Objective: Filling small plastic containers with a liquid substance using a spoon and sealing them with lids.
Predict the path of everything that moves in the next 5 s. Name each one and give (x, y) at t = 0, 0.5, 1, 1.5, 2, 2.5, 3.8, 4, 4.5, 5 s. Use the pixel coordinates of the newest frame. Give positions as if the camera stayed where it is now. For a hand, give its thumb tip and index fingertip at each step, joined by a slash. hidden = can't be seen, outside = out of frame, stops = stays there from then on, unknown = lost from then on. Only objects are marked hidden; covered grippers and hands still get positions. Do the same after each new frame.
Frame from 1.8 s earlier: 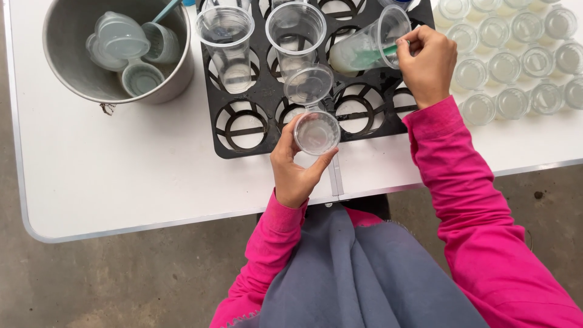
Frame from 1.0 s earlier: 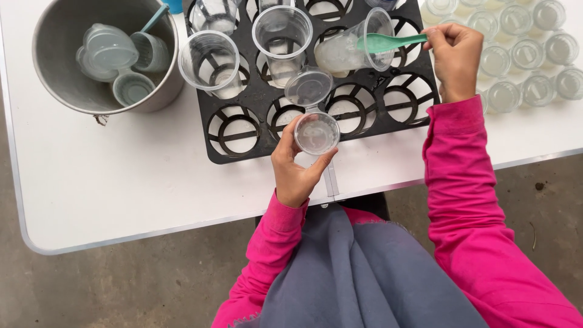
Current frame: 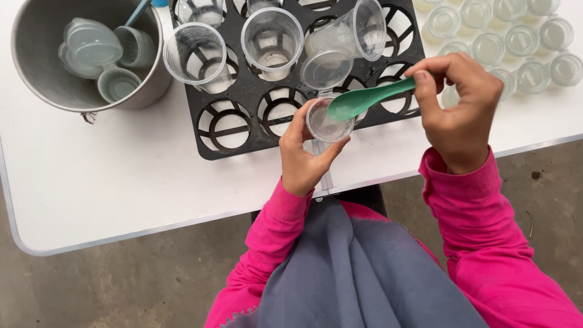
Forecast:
green plastic spoon: (369, 97) (430, 53) (351, 44) (370, 33) (411, 38) (373, 96) (349, 43) (351, 39) (403, 30) (389, 96)
small clear container with hinged lid: (329, 120) (323, 123) (309, 125) (310, 126) (324, 119) (328, 121) (304, 128) (304, 130) (317, 126) (332, 131)
left hand: (348, 136)/(323, 100) (342, 138)/(315, 104) (329, 141)/(300, 109) (330, 141)/(302, 108) (342, 135)/(317, 102) (347, 137)/(322, 102) (325, 144)/(294, 111) (326, 144)/(295, 111) (336, 141)/(309, 109) (351, 148)/(324, 109)
right hand: (422, 69)/(410, 76) (507, 38)/(490, 42) (374, 23)/(369, 29) (407, 15)/(401, 19) (458, 13)/(447, 18) (422, 59)/(410, 68) (374, 26)/(367, 33) (388, 20)/(380, 25) (446, 10)/(438, 12) (437, 54)/(428, 61)

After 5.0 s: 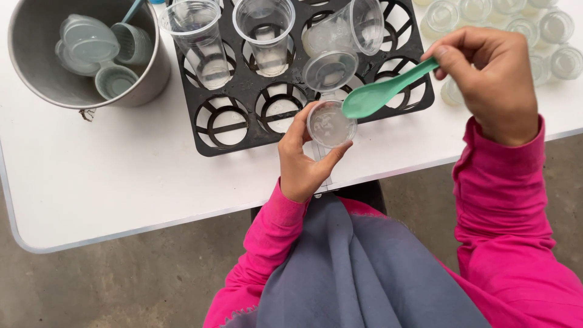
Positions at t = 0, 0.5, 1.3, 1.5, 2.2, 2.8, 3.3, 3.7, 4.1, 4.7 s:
green plastic spoon: (387, 89) (372, 97) (351, 35) (355, 32) (403, 61) (383, 87) (326, 70) (314, 68) stops
small clear container with hinged lid: (331, 125) (324, 126) (306, 130) (304, 128) (335, 111) (327, 115) (280, 135) (282, 136) (306, 135) (317, 136)
left hand: (349, 142)/(322, 103) (344, 143)/(315, 105) (328, 145)/(294, 110) (325, 143)/(294, 109) (354, 130)/(327, 91) (347, 133)/(318, 94) (303, 147)/(268, 116) (306, 149)/(267, 115) (329, 155)/(295, 111) (338, 154)/(307, 113)
right hand: (436, 47)/(426, 53) (441, 70)/(427, 77) (379, 10)/(371, 16) (393, 8)/(385, 13) (460, 18)/(444, 25) (467, 80)/(455, 75) (366, 48)/(359, 53) (354, 63)/(347, 61) (371, 64)/(340, 38) (316, 135)/(310, 118)

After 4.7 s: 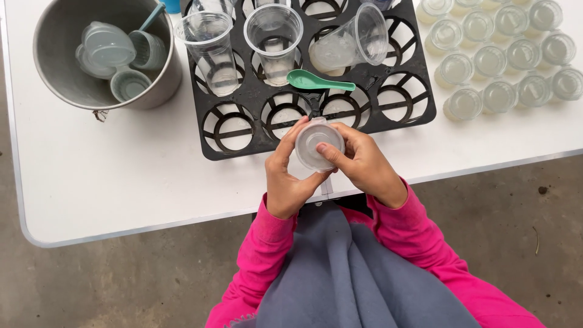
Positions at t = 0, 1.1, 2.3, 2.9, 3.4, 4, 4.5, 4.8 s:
small clear container with hinged lid: (320, 146) (316, 171) (317, 176) (320, 157) (313, 154) (371, 144) (500, 136) (479, 149)
left hand: (339, 164)/(311, 123) (311, 175)/(307, 155) (315, 149)/(313, 166) (324, 164)/(316, 142) (314, 160)/(310, 140) (355, 161)/(350, 131) (349, 171)/(352, 152) (354, 173)/(357, 157)
right hand: (319, 145)/(313, 128) (313, 146)/(310, 165) (323, 158)/(321, 180) (329, 148)/(328, 170) (314, 159)/(314, 167) (383, 144)/(376, 159) (510, 139)/(503, 142) (491, 148)/(490, 148)

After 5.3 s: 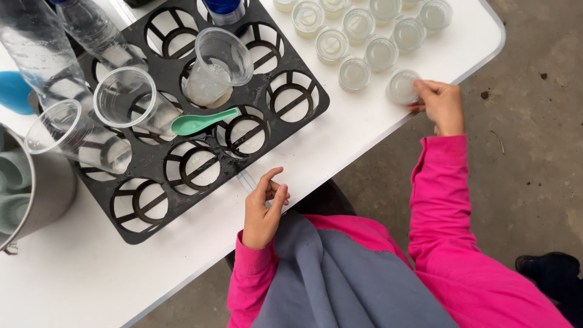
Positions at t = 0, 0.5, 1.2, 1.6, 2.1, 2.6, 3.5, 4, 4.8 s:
small clear container with hinged lid: (404, 88) (444, 50) (454, 45) (444, 48) stops
stack of nested small lidded containers: (9, 208) (9, 208) (9, 208) (9, 208) (9, 208) (9, 208) outside (32, 280) (187, 203)
left hand: (283, 186)/(282, 170) (282, 187)/(282, 171) (280, 188)/(281, 173) (272, 189)/(272, 172) (209, 222)/(201, 206) (145, 238)/(136, 226) (132, 257)/(124, 246) (98, 273)/(117, 216) (198, 191)/(212, 179)
right hand: (419, 81)/(417, 80) (460, 43)/(456, 50) (477, 37)/(469, 44) (467, 42)/(456, 35) (183, 130)/(175, 131) (50, 199)/(39, 200) outside (15, 257)/(13, 244) (164, 232)/(161, 214)

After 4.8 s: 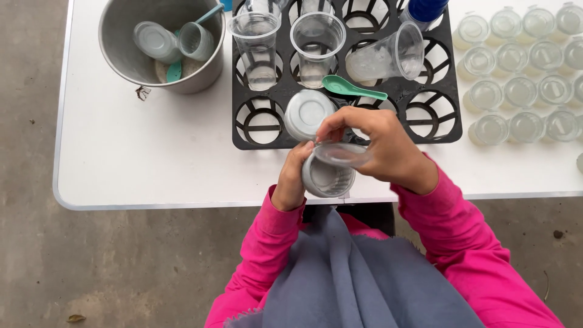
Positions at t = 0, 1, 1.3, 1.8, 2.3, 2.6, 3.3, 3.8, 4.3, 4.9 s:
green plastic spoon: (353, 89) (353, 89) (353, 89) (353, 89) (353, 89) (353, 89) (353, 89) (353, 89) (359, 103) (393, 61)
small clear container with hinged lid: (330, 169) (381, 156) (391, 171) (373, 190) (381, 192) (378, 194) (347, 173) (323, 161) (307, 156) (314, 147)
stack of nested small lidded containers: (319, 146) (237, 117) (130, 43) (152, 31) (169, 41) (171, 49) (177, 55) stops
left hand: (309, 146)/(324, 144) (238, 121)/(248, 104) (133, 49)/(135, 39) (148, 28)/(130, 27) (162, 44)/(139, 36) (172, 46)/(133, 26) (355, 199)/(344, 137) (345, 176)/(321, 140) (330, 167)/(300, 138) (336, 153)/(310, 130)
right hand: (320, 152)/(321, 139) (390, 135)/(388, 125) (400, 157)/(397, 147) (377, 174)/(376, 170) (389, 179)/(385, 172) (384, 177)/(381, 172) (347, 140)/(345, 139) (376, 113)/(381, 106) (389, 98)/(386, 100) (416, 47)/(419, 57)

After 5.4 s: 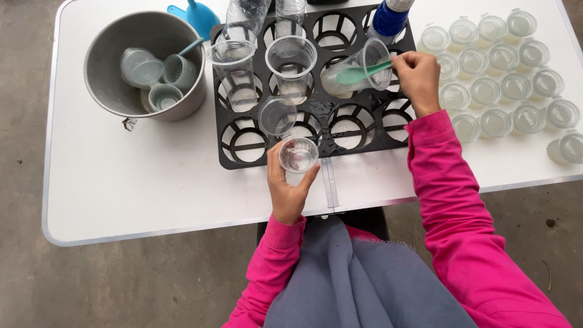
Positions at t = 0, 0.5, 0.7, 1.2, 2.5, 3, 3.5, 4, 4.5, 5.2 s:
green plastic spoon: (363, 72) (405, 60) (408, 71) (371, 111) (360, 77) (404, 65) (373, 111) (352, 129) (409, 49) (363, 72)
small clear container with hinged lid: (299, 155) (312, 134) (323, 129) (330, 137) (307, 154) (313, 152) (323, 147) (314, 148) (305, 147) (303, 152)
left hand: (317, 163)/(292, 141) (327, 148)/(308, 123) (338, 144)/(320, 116) (344, 151)/(327, 121) (325, 164)/(301, 139) (330, 162)/(307, 138) (340, 161)/(317, 132) (332, 161)/(309, 133) (324, 161)/(299, 134) (321, 164)/(295, 137)
right hand: (393, 57)/(390, 66) (444, 45)/(437, 55) (450, 49)/(444, 68) (407, 88)/(405, 102) (389, 61)/(394, 79) (440, 49)/(436, 64) (411, 79)/(410, 97) (383, 125)/(382, 118) (455, 38)/(445, 51) (392, 54)/(392, 70)

